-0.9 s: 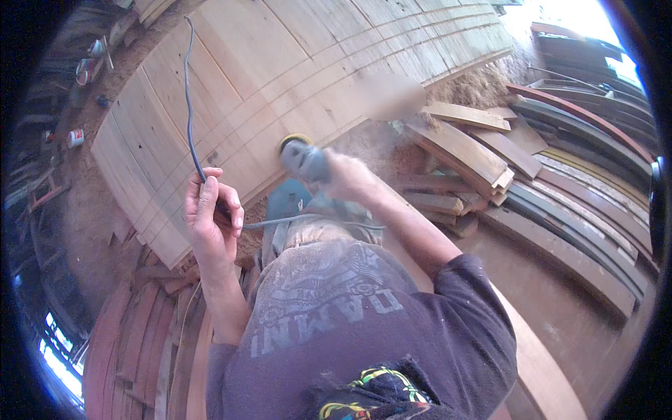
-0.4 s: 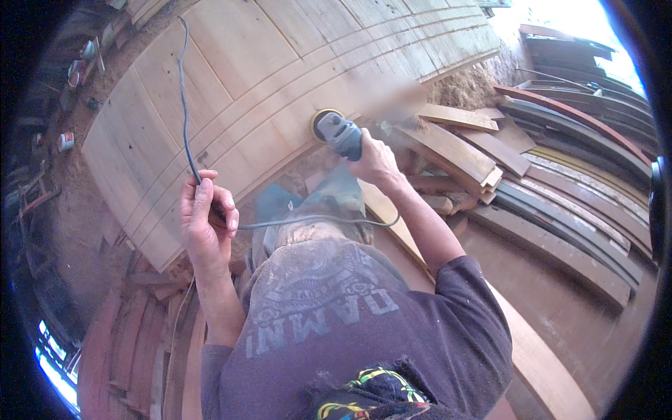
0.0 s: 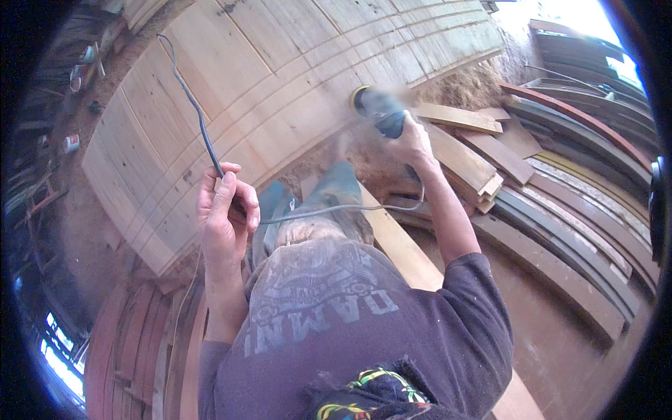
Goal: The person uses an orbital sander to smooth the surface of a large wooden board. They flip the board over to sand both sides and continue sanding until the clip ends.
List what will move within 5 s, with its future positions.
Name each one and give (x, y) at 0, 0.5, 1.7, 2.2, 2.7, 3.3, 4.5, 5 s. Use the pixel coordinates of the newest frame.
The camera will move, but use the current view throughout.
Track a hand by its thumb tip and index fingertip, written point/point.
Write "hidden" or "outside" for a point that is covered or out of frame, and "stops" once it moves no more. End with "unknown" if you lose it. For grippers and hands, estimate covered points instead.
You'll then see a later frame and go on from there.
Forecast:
blue-gray electric sander with yellow disc: (382, 111) (317, 146) (323, 139) (440, 88) (312, 133) (415, 79) (401, 69) (394, 69)
gray power cord: (218, 170) (202, 183) (232, 142) (250, 154) (193, 177) (249, 140) (231, 138) (179, 192)
left hand: (223, 174)/(233, 166) (209, 187)/(219, 180) (238, 147)/(250, 141) (255, 157)/(264, 152) (198, 179)/(209, 169) (256, 142)/(265, 136) (239, 140)/(249, 133) (184, 193)/(193, 183)
right hand: (384, 133)/(400, 119) (335, 171)/(345, 146) (347, 162)/(352, 139) (430, 105)/(439, 95) (331, 155)/(337, 132) (412, 97)/(426, 86) (404, 91)/(413, 77) (384, 90)/(391, 79)

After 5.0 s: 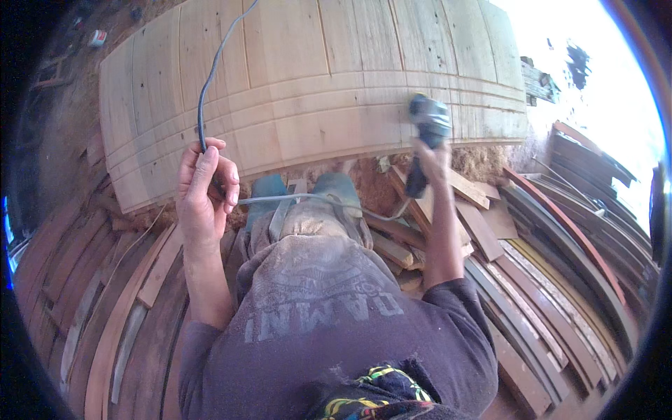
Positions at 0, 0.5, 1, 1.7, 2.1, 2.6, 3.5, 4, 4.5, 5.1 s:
blue-gray electric sander with yellow disc: (430, 124) (344, 114) (439, 114) (481, 119) (358, 85) (469, 99) (467, 95) (514, 111) (425, 95) (515, 115)
gray power cord: (203, 146) (196, 137) (322, 95) (335, 109) (285, 88) (294, 81) (407, 49) (476, 79) (462, 62) (499, 77)
left hand: (208, 150)/(221, 144) (200, 140)/(214, 136) (328, 99)/(337, 100) (340, 117)/(351, 117) (287, 92)/(302, 94) (299, 86)/(313, 87) (411, 54)/(418, 59) (480, 84)/(480, 89) (465, 67)/(465, 73) (501, 84)/(501, 89)
right hand: (414, 138)/(423, 131) (347, 138)/(362, 123) (436, 133)/(448, 124) (470, 128)/(475, 125) (366, 109)/(377, 96) (454, 111)/(463, 105) (466, 112)/(475, 104) (507, 120)/(512, 117) (435, 120)/(440, 106) (512, 126)/(516, 124)

